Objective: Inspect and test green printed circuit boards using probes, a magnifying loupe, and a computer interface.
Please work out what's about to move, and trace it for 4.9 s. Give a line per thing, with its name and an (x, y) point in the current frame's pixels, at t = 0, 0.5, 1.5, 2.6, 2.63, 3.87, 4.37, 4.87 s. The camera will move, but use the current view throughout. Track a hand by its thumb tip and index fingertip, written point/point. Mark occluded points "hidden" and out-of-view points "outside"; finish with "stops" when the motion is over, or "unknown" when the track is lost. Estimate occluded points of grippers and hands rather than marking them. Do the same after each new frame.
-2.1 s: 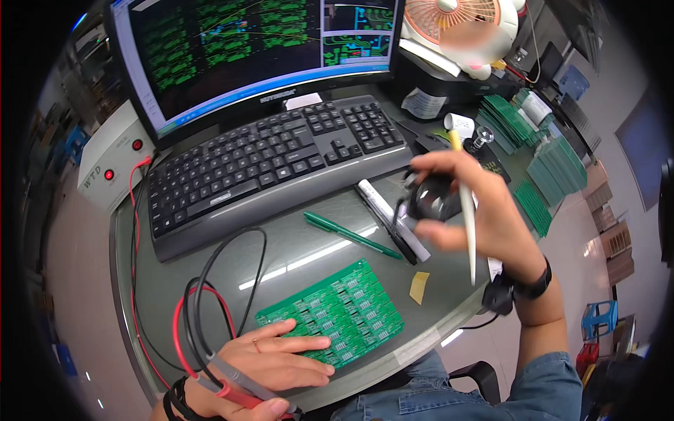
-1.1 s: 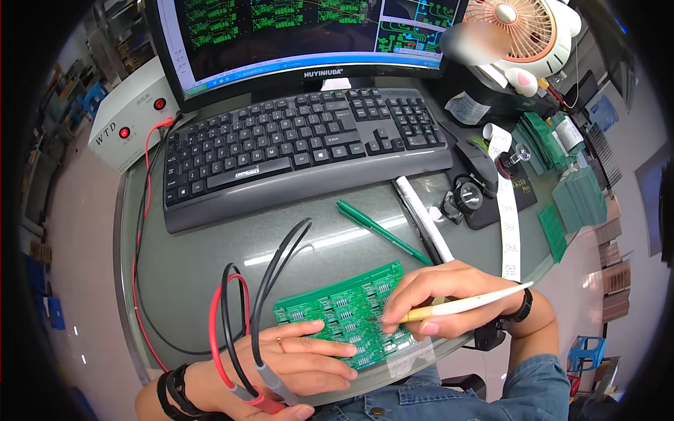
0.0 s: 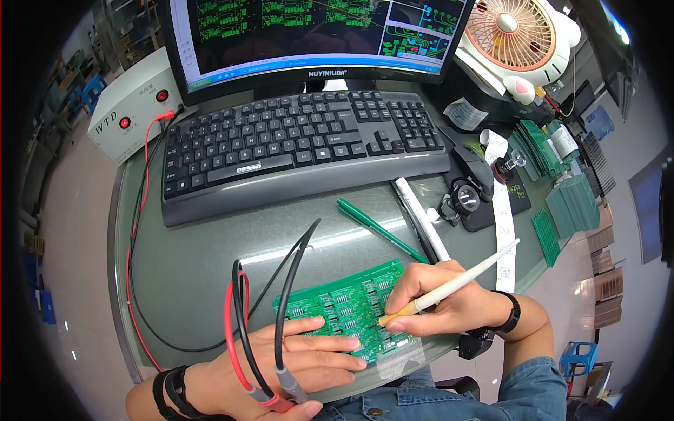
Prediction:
white and yellow craft knife: (445, 288) (446, 290) (450, 305) (451, 306) (451, 306) (458, 326) (452, 320) (452, 320)
right hand: (392, 329)/(394, 313) (391, 330)/(396, 314) (393, 334)/(404, 321) (390, 333)/(405, 321) (390, 333)/(405, 321) (395, 340)/(408, 323) (391, 340)/(412, 323) unknown

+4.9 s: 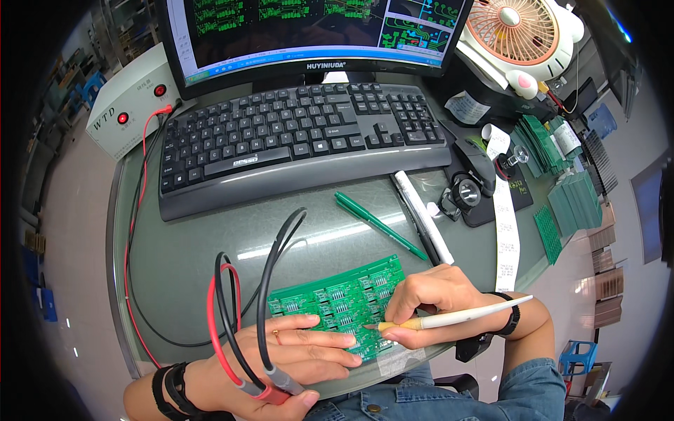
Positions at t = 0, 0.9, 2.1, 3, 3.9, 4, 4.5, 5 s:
white and yellow craft knife: (451, 318) (451, 316) (440, 361) (439, 364) (469, 321) (473, 331) (481, 280) (452, 292)
red test probe: hidden hidden hidden (272, 396) (222, 370) (217, 368) (255, 298) (261, 312)
grey test probe: hidden hidden hidden (288, 385) (247, 360) (251, 356) (437, 271) (441, 279)

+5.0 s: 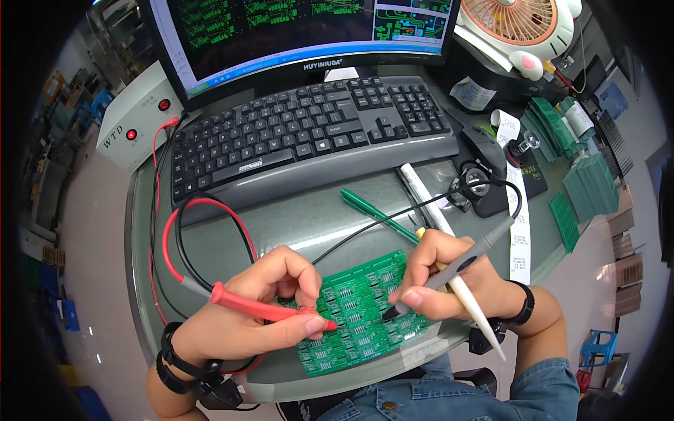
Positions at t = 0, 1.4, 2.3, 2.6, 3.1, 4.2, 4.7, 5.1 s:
white and yellow craft knife: (459, 287) (455, 298) (454, 294) (475, 289) (458, 216) (445, 309) stops
red test probe: (268, 310) (285, 315) (291, 312) (279, 330) (223, 293) (267, 308) stops
grey test probe: (448, 274) (452, 282) (433, 281) (318, 263) (196, 245) (276, 260) stops
green marker pen: (382, 217) (382, 217) (382, 217) (382, 217) (407, 182) (454, 283) stops
left hand: (323, 323)/(310, 296) (343, 321)/(316, 299) (345, 321)/(328, 293) (335, 345)/(345, 298) (250, 264)/(294, 275) (317, 294)/(302, 341) (320, 296)/(306, 342) (321, 295)/(308, 340)
right hand: (403, 299)/(421, 284) (397, 313)/(417, 295) (393, 310)/(415, 289) (375, 289)/(376, 264) (427, 221)/(424, 185) (392, 320)/(408, 301) stops

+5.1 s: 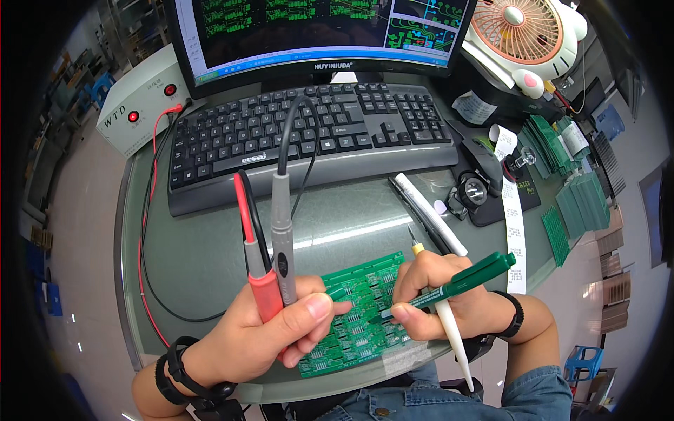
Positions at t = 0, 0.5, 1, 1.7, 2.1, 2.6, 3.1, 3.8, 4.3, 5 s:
white and yellow craft knife: (443, 310) (483, 263) (453, 294) (422, 152) (398, 204) (417, 296) (412, 344) (548, 227) (540, 279) (400, 251)
red test probe: (269, 304) (268, 304) (272, 331) (225, 304) (207, 301) (223, 297) (179, 343) (132, 270) (129, 286) (129, 286)
grey test probe: (283, 253) (278, 252) (288, 278) (211, 229) (188, 220) (219, 243) (130, 279) (132, 240) (140, 263) (140, 263)
green marker pen: (453, 287) (455, 231) (427, 248) (404, 115) (372, 181) (357, 217) stops
green printed circuit board: (355, 315) (355, 315) (355, 315) (355, 315) (355, 315) (349, 308) (322, 287) (544, 212) (552, 230) (552, 230)
left hand: (324, 291)/(306, 338) (322, 292)/(318, 331) (326, 312)/(329, 344) (259, 239)/(291, 276) (248, 229)/(279, 266) (259, 236)/(304, 267) (180, 235)/(240, 263) (139, 231)/(139, 242) (174, 399)/(173, 395) (306, 416)/(291, 416)
right hand: (389, 319)/(408, 302) (419, 256)/(424, 250) (379, 286)/(386, 271) (411, 138)/(419, 129) (382, 198)/(387, 176) (405, 333)/(387, 275) (377, 407)/(411, 289) (534, 229)/(549, 216) (527, 258)/(532, 243) (425, 393)/(429, 383)

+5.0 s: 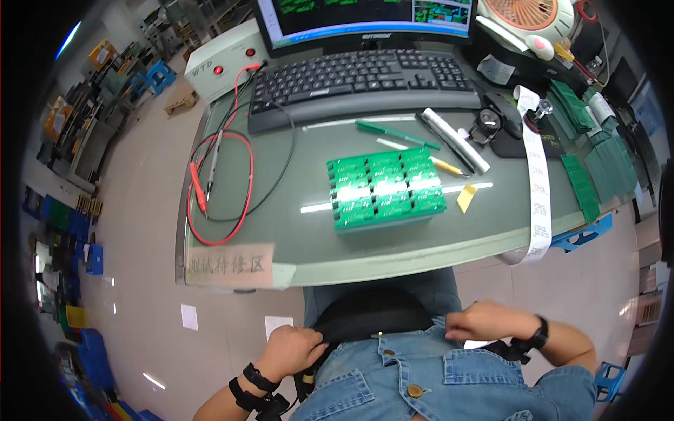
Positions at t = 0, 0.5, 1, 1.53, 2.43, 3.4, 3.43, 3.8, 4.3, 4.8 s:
left hand: (327, 347)/(313, 347) (304, 372)/(296, 368) (293, 387)/(285, 386) (306, 377)/(297, 378) (305, 376)/(301, 372) (276, 379)/(273, 374) (275, 379)/(272, 374) (269, 378)/(266, 372) (267, 379)/(264, 374) (292, 361)/(289, 356)
right hand: (449, 337)/(455, 330) (423, 335)/(426, 326) (447, 355)/(446, 344) (451, 344)/(452, 339) (450, 361)/(453, 344) (449, 386)/(452, 379) (448, 386)/(451, 380) (446, 394)/(446, 391) (449, 403)/(446, 404) (468, 372)/(465, 382)

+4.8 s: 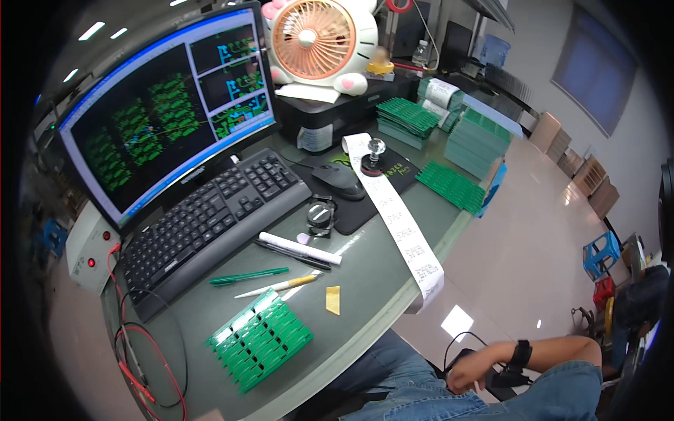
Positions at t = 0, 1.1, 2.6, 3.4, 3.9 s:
white and yellow craft knife: (280, 285) (280, 285) (444, 228) (485, 250) (227, 293)
red test probe: (136, 382) (118, 365) (122, 388) (122, 388) (114, 378)
grey test probe: (136, 361) (119, 350) (118, 365) (118, 365) (114, 359)
left hand: outside (128, 370)/(106, 363) (415, 297)/(398, 263) (365, 375)/(345, 346) (123, 376)/(108, 376)
right hand: (447, 392)/(453, 397) (262, 270)/(256, 259) (414, 238)/(411, 233) (451, 243)/(424, 233) (171, 283)/(179, 284)

